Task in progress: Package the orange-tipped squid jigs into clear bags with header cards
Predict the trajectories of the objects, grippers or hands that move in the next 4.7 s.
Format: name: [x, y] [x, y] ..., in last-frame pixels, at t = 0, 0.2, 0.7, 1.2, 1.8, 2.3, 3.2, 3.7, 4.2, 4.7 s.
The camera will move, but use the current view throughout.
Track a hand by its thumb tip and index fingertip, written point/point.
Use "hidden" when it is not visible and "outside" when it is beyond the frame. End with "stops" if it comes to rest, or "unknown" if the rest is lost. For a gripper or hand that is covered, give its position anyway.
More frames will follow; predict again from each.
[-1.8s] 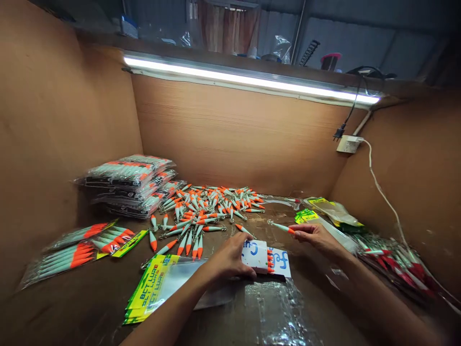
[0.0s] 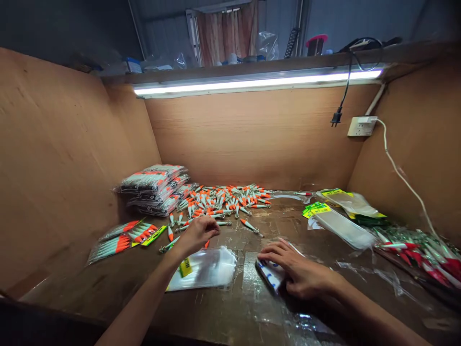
folded white card with blue lettering: [271, 273] [278, 260] [280, 250] [309, 239] [278, 245] [267, 260] [270, 258] [269, 255] [269, 251] [270, 251]
clear bag with yellow header card: [198, 258] [222, 244] [223, 251] [225, 256] [226, 262] [229, 268] [229, 258] [236, 252] stops
bunch of orange-tipped squid jigs: [274, 261] [274, 261] [277, 251] [305, 240] [273, 246] [263, 262] [260, 258] [258, 256] [258, 255] [258, 259]
left hand: [220, 230]/[219, 230] [231, 212]/[232, 221] [235, 221]/[238, 227] [239, 229]/[243, 231] [243, 236]/[248, 237] [252, 255]/[259, 244] [273, 264]/[269, 265] [263, 273]/[264, 242] [267, 275]/[265, 240] [272, 277]/[272, 241]
right hand: [288, 287]/[259, 260] [284, 272]/[272, 268] [277, 278]/[281, 268] [305, 254]/[307, 226] [298, 265]/[282, 228] [294, 277]/[271, 240] [283, 279]/[266, 240] [284, 278]/[269, 250] [279, 271]/[268, 263] [275, 267]/[267, 237]

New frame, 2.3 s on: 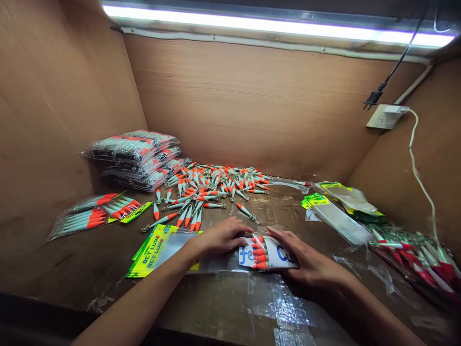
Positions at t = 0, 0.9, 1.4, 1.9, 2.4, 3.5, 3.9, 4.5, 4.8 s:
folded white card with blue lettering: [267, 253] [273, 253] [269, 248] [272, 246] [273, 246] [274, 203] [266, 224] [272, 212] [267, 211]
clear bag with yellow header card: [222, 258] [223, 248] [231, 242] [233, 242] [230, 245] [273, 248] [271, 272] [266, 263] [266, 264]
bunch of orange-tipped squid jigs: [259, 253] [256, 248] [254, 246] [255, 246] [254, 250] [262, 263] [265, 269] [264, 249] [263, 250]
left hand: [247, 244]/[255, 233] [272, 257]/[266, 257] [259, 265]/[262, 231] [263, 267]/[263, 229] [268, 270]/[271, 232] [273, 225]/[275, 204] [250, 213]/[268, 207] [273, 246]/[276, 227] [271, 244]/[272, 225]
right hand: [291, 271]/[271, 231] [280, 273]/[266, 231] [280, 271]/[267, 240] [278, 266]/[266, 256] [274, 261]/[268, 228] [296, 230]/[303, 203] [264, 214]/[258, 200] [280, 196]/[275, 194] [274, 198]/[270, 195]

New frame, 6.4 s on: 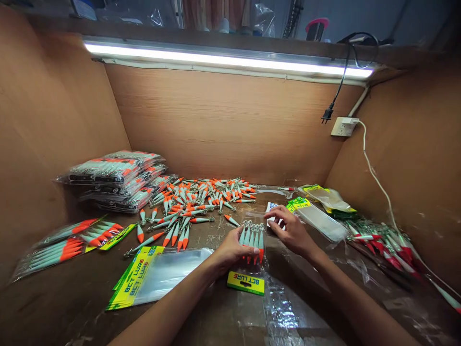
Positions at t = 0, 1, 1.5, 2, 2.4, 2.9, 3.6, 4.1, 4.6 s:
clear bag with yellow header card: [249, 256] [251, 265] [248, 261] [249, 261] [249, 260] [251, 259] [251, 267] [252, 271] [250, 284]
bunch of orange-tipped squid jigs: [251, 244] [253, 254] [250, 252] [252, 252] [253, 249] [253, 248] [254, 258] [253, 262] [255, 273]
left hand: [262, 252]/[257, 235] [266, 254]/[256, 226] [264, 253]/[254, 229] [263, 252]/[256, 227] [263, 251]/[254, 224] [261, 245]/[255, 229] [266, 256]/[261, 238] [260, 247]/[247, 219] [264, 263]/[266, 240]
right hand: [271, 222]/[266, 219] [270, 236]/[265, 236] [270, 237]/[266, 238] [262, 238]/[257, 230] [261, 240]/[264, 238] [265, 236]/[269, 236] [263, 244]/[266, 242] [264, 240]/[263, 243] [269, 243]/[266, 244]

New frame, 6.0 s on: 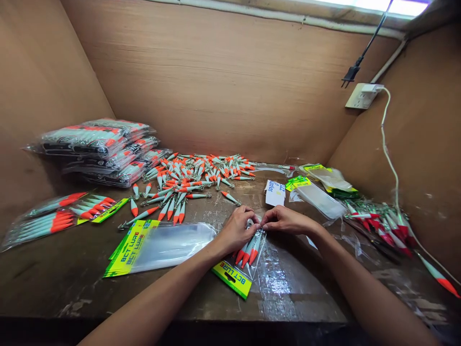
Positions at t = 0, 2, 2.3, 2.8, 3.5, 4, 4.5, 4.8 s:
clear bag with yellow header card: [243, 258] [239, 258] [241, 245] [244, 243] [244, 249] [243, 261] [245, 263] [246, 266]
bunch of orange-tipped squid jigs: [249, 249] [243, 250] [244, 235] [245, 236] [245, 242] [245, 252] [247, 253] [248, 256]
left hand: [259, 225]/[259, 224] [251, 228]/[241, 228] [252, 216]/[248, 219] [249, 208]/[247, 215] [251, 208]/[256, 203] [252, 216]/[261, 210] [256, 218]/[263, 217] [255, 220]/[262, 218]
right hand: [264, 229]/[263, 231] [250, 224]/[251, 226] [261, 203]/[263, 187] [254, 209]/[253, 217] [255, 208]/[247, 198] [255, 209]/[250, 210] [257, 208]/[255, 209] [258, 209]/[255, 211]

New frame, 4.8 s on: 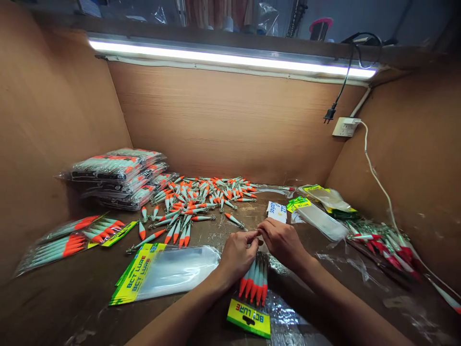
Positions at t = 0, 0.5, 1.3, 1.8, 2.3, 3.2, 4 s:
clear bag with yellow header card: [253, 289] [253, 264] [255, 263] [256, 272] [254, 274] [258, 289] [74, 226]
bunch of orange-tipped squid jigs: [255, 279] [253, 259] [255, 255] [255, 266] [255, 268] [257, 280] [66, 229]
left hand: [260, 241]/[266, 240] [254, 227]/[256, 221] [255, 227]/[256, 222] [250, 238]/[249, 241] [254, 265]/[257, 239] [258, 269]/[255, 251] [159, 221]/[159, 203]
right hand: [262, 230]/[259, 233] [285, 204]/[282, 209] [260, 228]/[258, 232] [260, 239]/[258, 241] [261, 243]/[255, 243] [291, 249]/[279, 244] [286, 223]/[278, 214]

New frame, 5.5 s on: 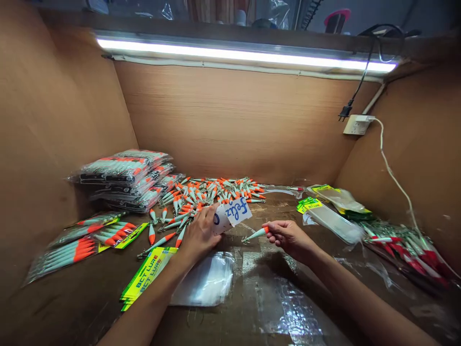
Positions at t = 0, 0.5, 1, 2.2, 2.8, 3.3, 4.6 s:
folded white card with blue lettering: [232, 214] [245, 235] [243, 233] [239, 229] [241, 232] [242, 231] [246, 231]
orange-tipped squid jig: [257, 234] [255, 244] [249, 241] [244, 239] [245, 242] [246, 240] [249, 240]
orange-tipped squid jig: hidden hidden hidden [232, 182] [269, 219] [256, 230] [248, 235]
left hand: [218, 232]/[221, 205] [232, 249]/[245, 219] [229, 247]/[241, 218] [225, 247]/[231, 216] [226, 248]/[234, 219] [228, 247]/[237, 219] [233, 247]/[238, 217]
right hand: [269, 224]/[263, 226] [257, 237]/[255, 238] [256, 238]/[250, 241] [231, 184]/[233, 187] [273, 220]/[272, 219] [262, 230]/[258, 229] [279, 216]/[274, 209]

